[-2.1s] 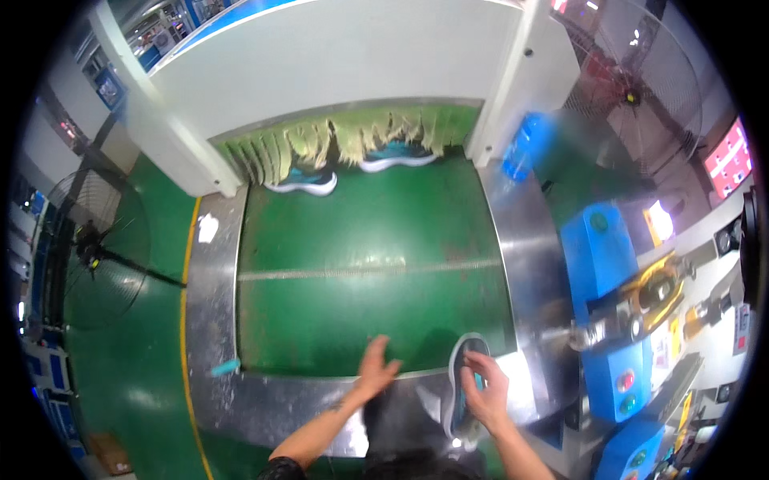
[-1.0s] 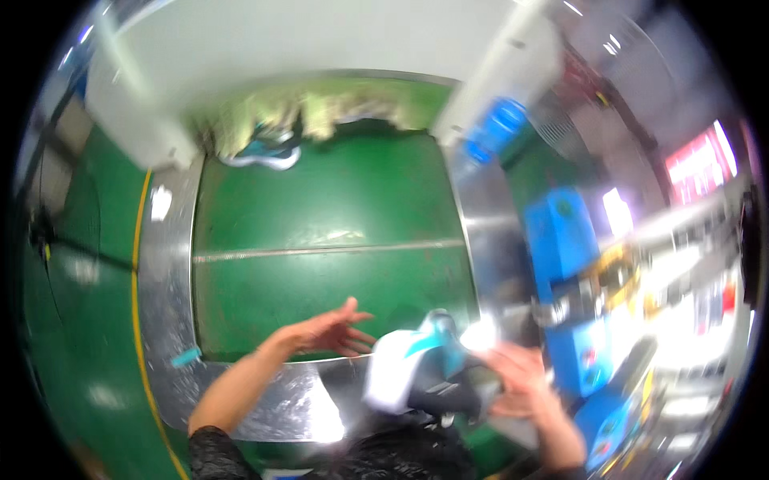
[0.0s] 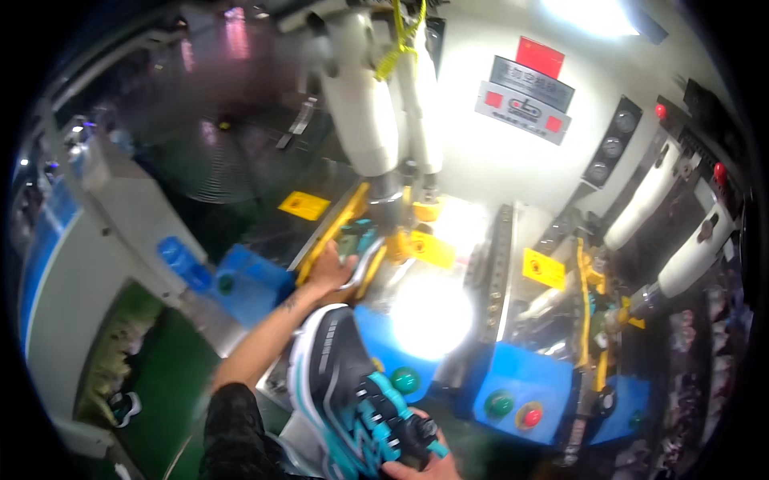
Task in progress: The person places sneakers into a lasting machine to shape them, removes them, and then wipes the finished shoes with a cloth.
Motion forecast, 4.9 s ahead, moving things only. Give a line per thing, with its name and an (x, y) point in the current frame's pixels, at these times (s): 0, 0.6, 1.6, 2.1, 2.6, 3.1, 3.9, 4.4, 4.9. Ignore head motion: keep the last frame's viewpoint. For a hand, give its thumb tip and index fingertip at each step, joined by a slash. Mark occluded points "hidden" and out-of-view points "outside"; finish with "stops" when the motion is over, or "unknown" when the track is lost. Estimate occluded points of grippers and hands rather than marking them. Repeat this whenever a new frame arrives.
black and teal sneaker: (265, 439) (265, 439) (265, 439) (265, 439) (265, 439) outside hidden hidden hidden
black and teal sneaker: (354, 402) (342, 265) (362, 234) stops
black and teal sneaker: (358, 250) (216, 304) (243, 412) outside outside outside hidden hidden hidden
left hand: (352, 260)/(333, 251) (183, 359)/(189, 347) (232, 461)/(227, 450) outside outside outside unknown
right hand: (383, 466)/(409, 417) (367, 250)/(363, 258) (408, 408)/(411, 369) (398, 472)/(364, 478) outside/(329, 463) outside unknown

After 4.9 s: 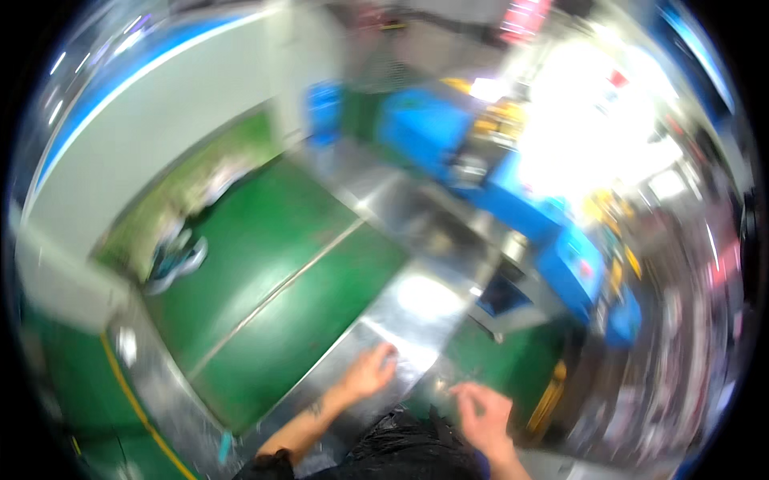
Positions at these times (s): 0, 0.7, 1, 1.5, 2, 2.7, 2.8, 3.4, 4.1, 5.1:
black and teal sneaker: (175, 262) (191, 293) (328, 368) (429, 300) (621, 330) (616, 328) (619, 293) (601, 260) (621, 252) (621, 252)
black and teal sneaker: hidden hidden hidden (608, 262) (608, 262) (614, 281) (601, 295) (469, 344) (475, 333) (418, 349)
left hand: (390, 369)/(391, 357) (243, 383)/(233, 378) (242, 379)/(232, 376) (428, 306)/(421, 276) (605, 292)/(595, 269) (622, 281)/(609, 267) (612, 305)/(591, 287) (493, 367)/(478, 366) (473, 332)/(466, 332) (412, 335)/(412, 335)
right hand: (459, 392)/(456, 386) (198, 295)/(205, 278) (335, 367)/(345, 360) (477, 356)/(479, 304) (623, 359)/(617, 354) (623, 350)/(620, 348) (630, 301)/(623, 301) (600, 261)/(612, 259) (546, 258)/(554, 239) (445, 340)/(443, 331)

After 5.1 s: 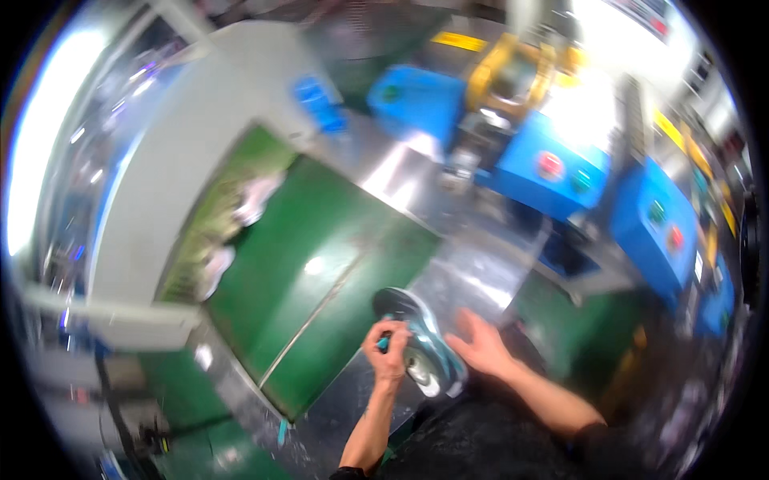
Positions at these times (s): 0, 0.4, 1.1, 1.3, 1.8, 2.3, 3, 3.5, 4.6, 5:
black and teal sneaker: (514, 74) (514, 74) (523, 94) (526, 89) (537, 223) (454, 413) (371, 415) outside hidden hidden
black and teal sneaker: (418, 342) (434, 335) hidden hidden hidden (416, 330) (450, 406) hidden hidden hidden
left hand: (408, 326)/(409, 327) (436, 344)/(431, 329) (516, 100)/(500, 89) (522, 85)/(509, 77) (503, 316)/(464, 288) (388, 399)/(401, 373) (327, 381)/(356, 368) outside (301, 312)/(295, 304) (291, 340)/(280, 336)
right hand: (457, 332)/(462, 318) (484, 362)/(483, 347) (562, 302)/(561, 296) (564, 298)/(562, 293) (531, 278)/(502, 262) (457, 367)/(444, 370) (457, 421)/(479, 397) outside (384, 312)/(390, 302) (260, 221)/(252, 220)

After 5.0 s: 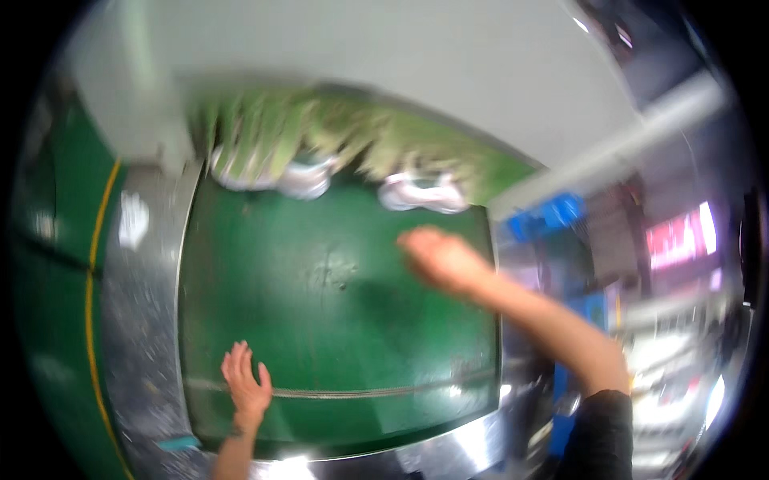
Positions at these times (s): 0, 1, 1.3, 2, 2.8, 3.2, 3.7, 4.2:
black and teal sneaker: hidden (377, 186) outside outside (612, 422) (591, 372) (605, 377) (624, 410)
left hand: (255, 364)/(244, 348) (259, 365)/(248, 350) (267, 364)/(261, 358) outside (452, 438)/(459, 424) (449, 443)/(448, 432) (456, 438)/(463, 424) (456, 445)/(460, 438)
right hand: (415, 254)/(409, 236) (435, 223)/(427, 189) (433, 464)/(448, 445) outside (605, 432)/(596, 430) (589, 370)/(595, 378) (595, 370)/(592, 373) (527, 474)/(547, 463)

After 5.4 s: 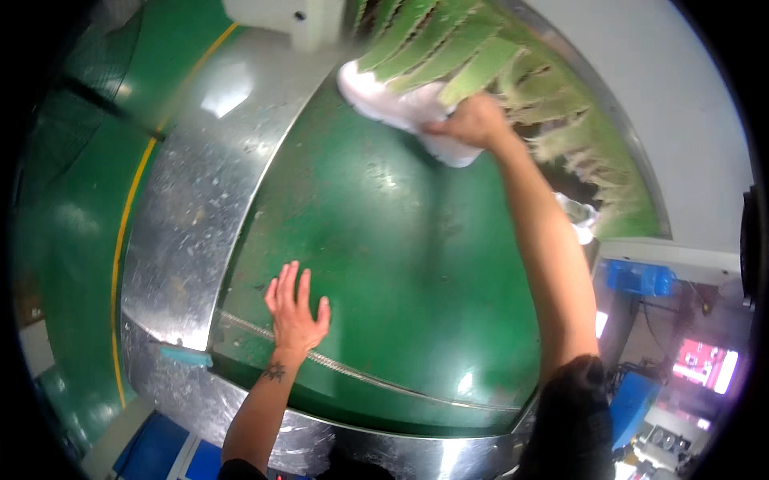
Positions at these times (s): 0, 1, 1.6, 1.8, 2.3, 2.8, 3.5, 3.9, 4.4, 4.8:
black and teal sneaker: outside outside outside outside outside outside outside outside (460, 453) (472, 451)
pale pink sneaker: (408, 114) outside outside outside outside outside outside stops
left hand: (306, 295)/(290, 268) outside outside outside outside outside outside outside (443, 454)/(436, 419) (302, 305)/(290, 277)
right hand: (418, 141)/(441, 126) outside outside outside outside outside outside outside (486, 478)/(487, 471) (528, 303)/(556, 242)

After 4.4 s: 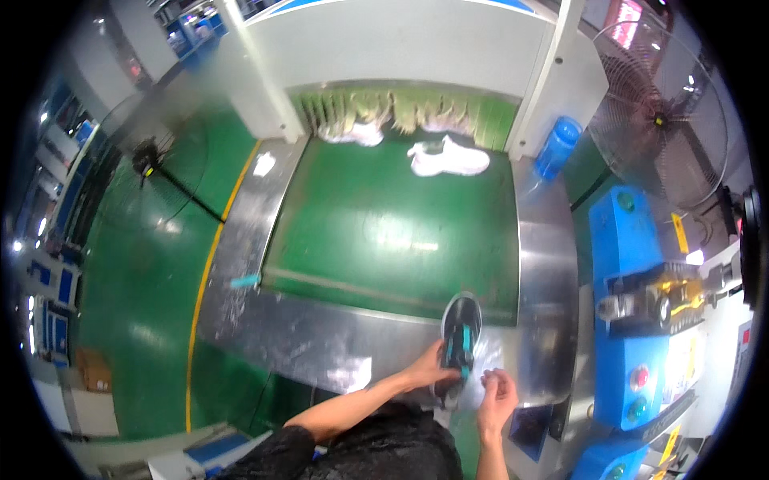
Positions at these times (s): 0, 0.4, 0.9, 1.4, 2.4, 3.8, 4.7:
black and teal sneaker: (457, 348) (468, 335) stops
black and teal sneaker: (697, 296) (697, 296) (697, 296) (697, 296) (679, 293) (510, 355) (575, 344)
pale pink sneaker: (448, 158) (448, 158) (433, 225) (418, 308) (633, 375) (665, 296) (685, 284)
left hand: (455, 371)/(443, 338) (330, 261)/(321, 243) (329, 253)/(320, 240) (389, 300)/(439, 312) (658, 293)/(657, 279) (478, 381)/(485, 357) (593, 293)/(590, 277)
right hand: (495, 378)/(496, 371) (439, 194)/(432, 154) (431, 247)/(455, 227) (443, 415)/(496, 368) (594, 429)/(595, 425) (670, 289)/(682, 290) (620, 283)/(630, 263)

